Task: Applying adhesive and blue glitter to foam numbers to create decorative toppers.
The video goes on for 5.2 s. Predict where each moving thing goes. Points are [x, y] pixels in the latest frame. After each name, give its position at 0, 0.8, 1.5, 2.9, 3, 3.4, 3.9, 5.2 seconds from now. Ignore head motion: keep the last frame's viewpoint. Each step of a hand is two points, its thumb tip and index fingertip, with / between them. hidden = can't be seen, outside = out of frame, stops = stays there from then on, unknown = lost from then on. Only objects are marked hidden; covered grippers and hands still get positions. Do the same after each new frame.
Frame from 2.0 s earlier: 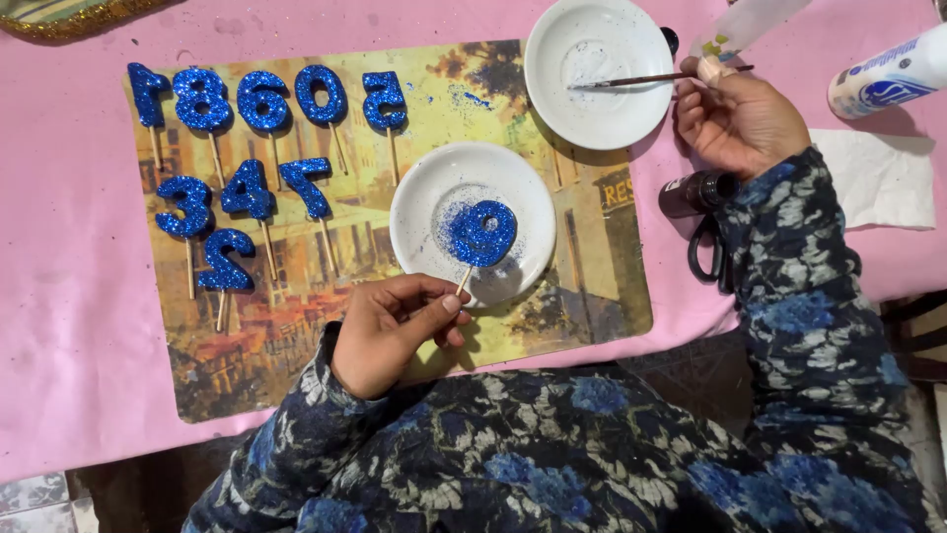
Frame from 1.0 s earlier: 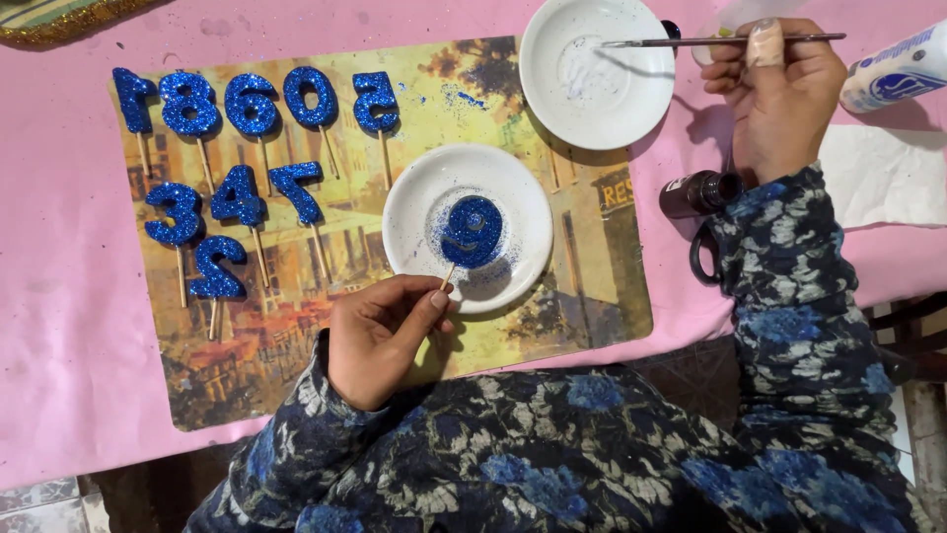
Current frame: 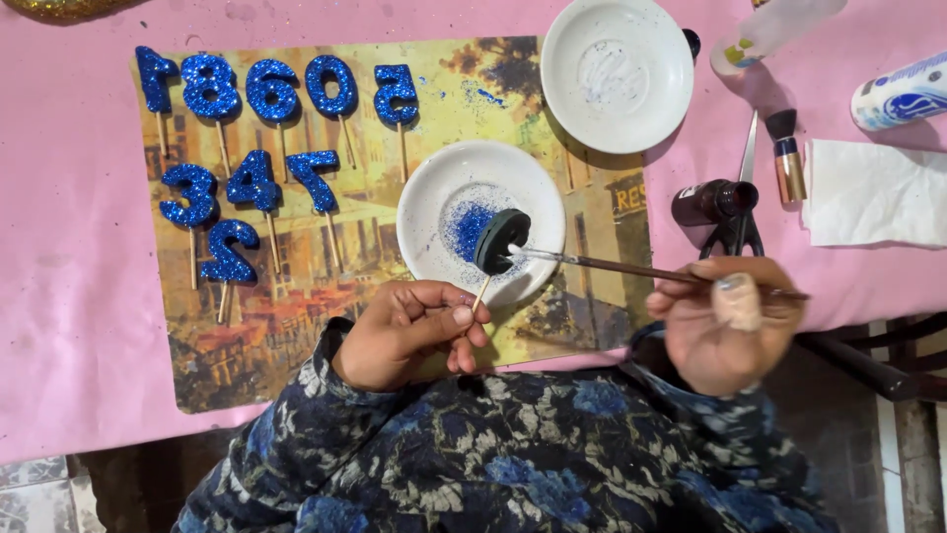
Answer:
thin brown paintbrush: [658, 274] [614, 281] [628, 269] [607, 274] [626, 278] [616, 290] [649, 319] [738, 284]
left hand: [469, 319]/[486, 320] [467, 321]/[482, 329] [468, 318]/[482, 324] [465, 321]/[480, 324] [465, 320]/[480, 323] [466, 317]/[479, 318] [464, 307]/[476, 297] [468, 315]/[481, 310]
right hand: [732, 325]/[712, 279] [665, 320]/[655, 287] [670, 310]/[658, 278] [629, 310]/[633, 291] [639, 311]/[642, 290] [640, 333]/[642, 303] [659, 371]/[665, 316] [754, 301]/[754, 283]

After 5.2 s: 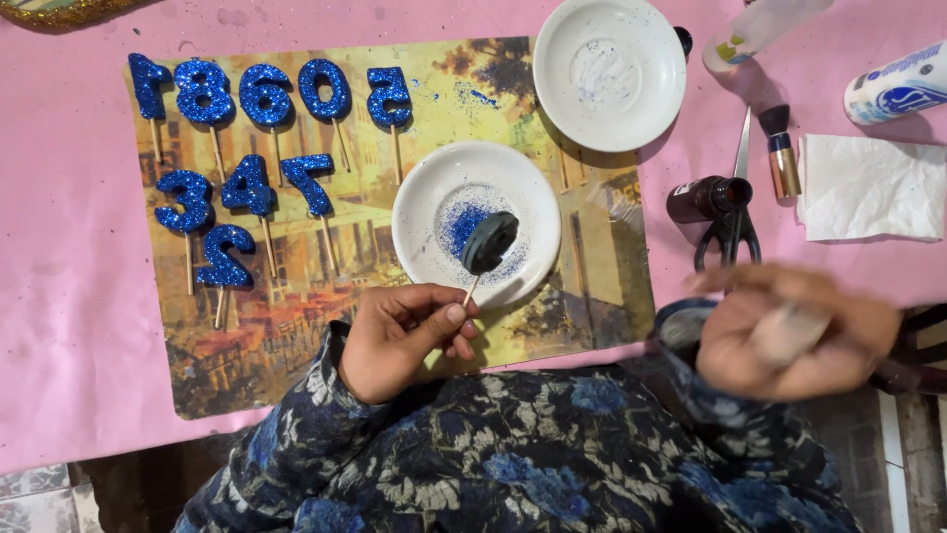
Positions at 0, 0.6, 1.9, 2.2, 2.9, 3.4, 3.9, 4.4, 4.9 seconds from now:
thin brown paintbrush: [732, 278] [659, 136] [654, 290] [666, 285] [593, 298] [566, 314] [590, 301] [630, 300] [638, 309]
right hand: [749, 295]/[749, 277] [669, 157]/[664, 134] [679, 331]/[666, 287] [690, 336]/[681, 278] [629, 362]/[634, 313] [602, 387]/[598, 340] [609, 381]/[609, 306] [627, 373]/[614, 284] [625, 381]/[614, 292]

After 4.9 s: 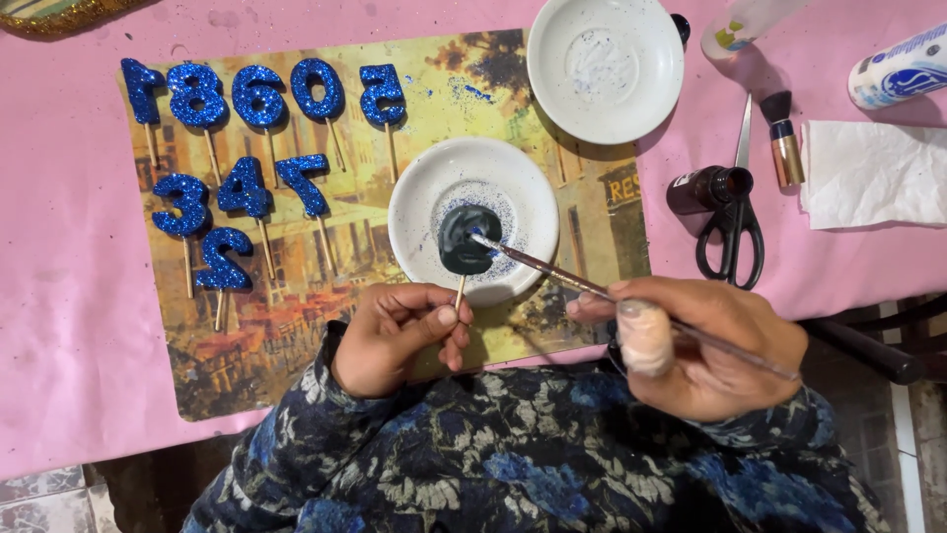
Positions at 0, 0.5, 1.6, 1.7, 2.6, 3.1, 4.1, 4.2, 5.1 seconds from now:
thin brown paintbrush: [636, 306] [588, 311] [620, 307] [658, 292] [649, 146] [678, 141] [630, 312] [627, 311] [602, 338]
right hand: [625, 380]/[612, 289] [604, 374]/[597, 313] [638, 372]/[620, 310] [661, 349]/[650, 283] [666, 156]/[652, 143] [696, 148]/[684, 136] [669, 351]/[660, 305] [657, 356]/[652, 300] [620, 402]/[618, 341]

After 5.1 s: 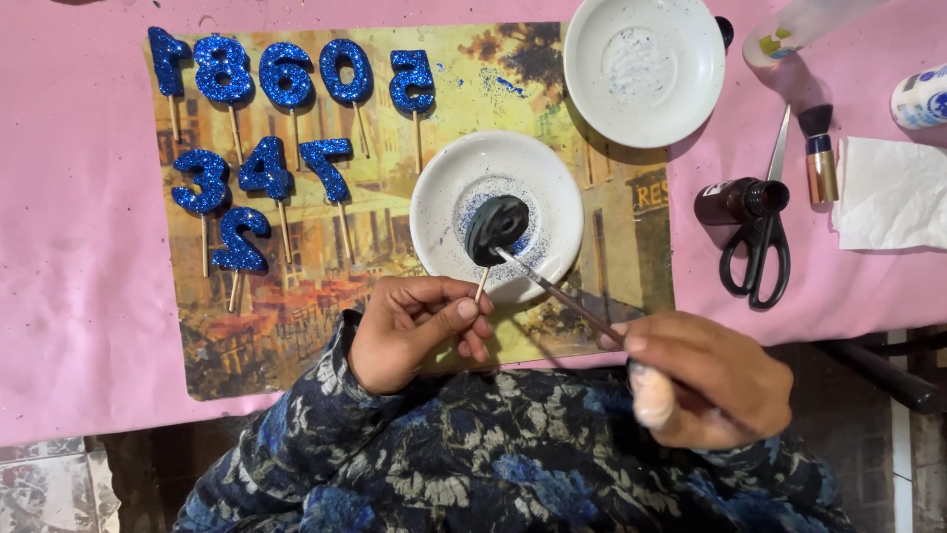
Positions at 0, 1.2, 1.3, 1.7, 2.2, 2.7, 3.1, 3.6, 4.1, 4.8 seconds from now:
foam number 9 on a stick: [497, 231] [504, 229] [502, 229] [499, 227] [500, 232] [500, 249] [500, 252] [515, 272] [497, 238] [488, 228]
thin brown paintbrush: [621, 342] [606, 339] [614, 336] [679, 335] [644, 312] [647, 310] [646, 300] [660, 287] [780, 182] [733, 152]
left hand: [474, 311]/[491, 310] [473, 309]/[491, 311] [472, 309]/[490, 311] [467, 311]/[486, 317] [470, 315]/[488, 327] [472, 323]/[489, 334] [475, 318]/[489, 329] [479, 320]/[494, 330] [471, 306]/[488, 304] [468, 302]/[484, 299]
right hand: [635, 408]/[638, 346] [621, 392]/[610, 353] [638, 399]/[625, 351] [695, 412]/[701, 336] [661, 371]/[668, 318] [663, 339]/[659, 295] [668, 332]/[664, 288] [695, 327]/[668, 275] [806, 198]/[795, 188] [741, 157]/[738, 150]

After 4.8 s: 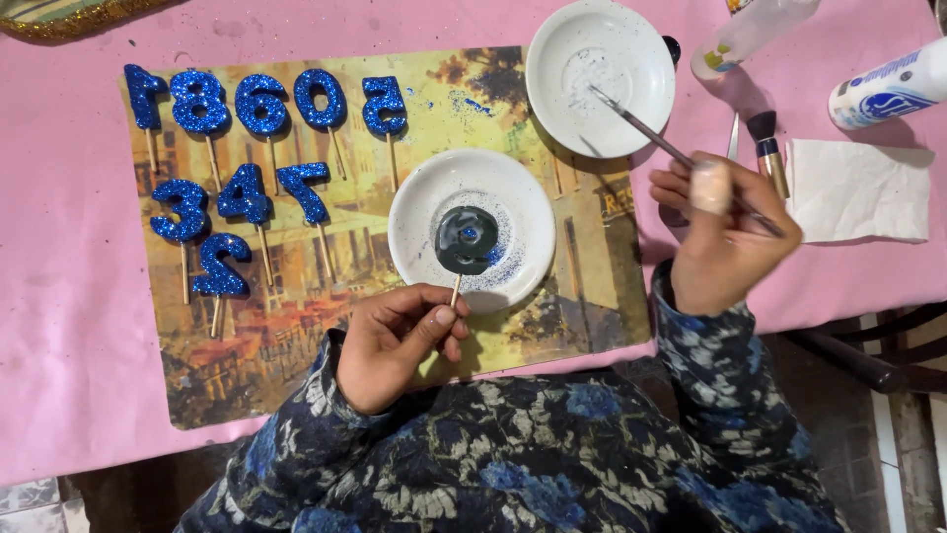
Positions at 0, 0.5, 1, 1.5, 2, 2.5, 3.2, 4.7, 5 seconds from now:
foam number 9 on a stick: [466, 241] [455, 243] [471, 259] [473, 262] [472, 259] [474, 263] [475, 257] [481, 247] [478, 245]
thin brown paintbrush: [685, 160] [678, 313] [634, 296] [638, 284] [641, 287] [644, 284] [633, 282] [620, 290] [608, 286]
right hand: [692, 164]/[689, 158] [700, 349]/[701, 302] [662, 328]/[656, 283] [667, 321]/[647, 266] [666, 313]/[651, 274] [667, 314]/[651, 269] [671, 309]/[651, 267] [649, 338]/[649, 284] [629, 338]/[641, 291]

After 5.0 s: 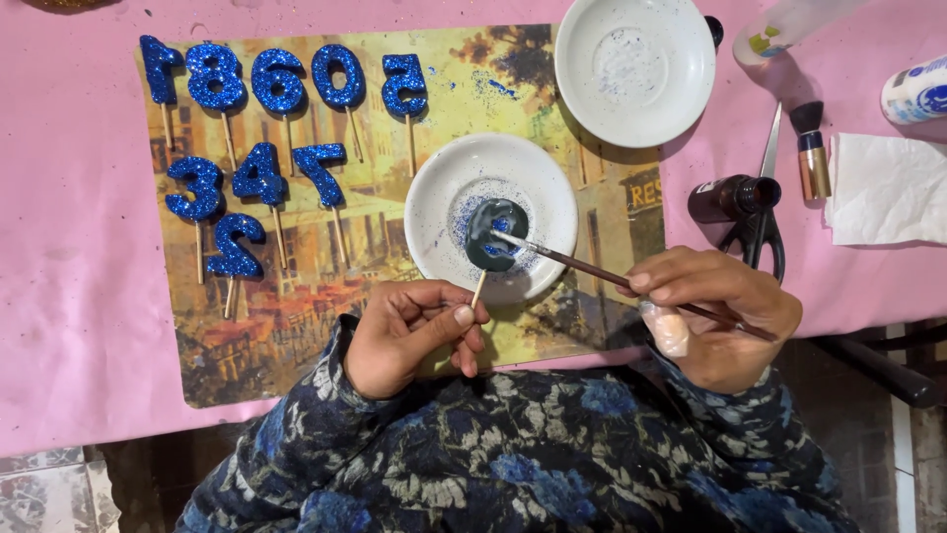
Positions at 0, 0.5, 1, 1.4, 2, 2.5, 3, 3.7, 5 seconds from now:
thin brown paintbrush: [633, 284] [720, 160] [692, 145] [720, 233] [642, 296] [634, 302] [670, 286] [648, 297] [651, 305]
right hand: [652, 340]/[669, 292] [706, 164]/[728, 148] [697, 147]/[695, 137] [751, 280]/[752, 235] [651, 330]/[661, 300] [648, 337]/[654, 299] [700, 341]/[689, 285] [663, 335]/[663, 308] [662, 350]/[665, 310]

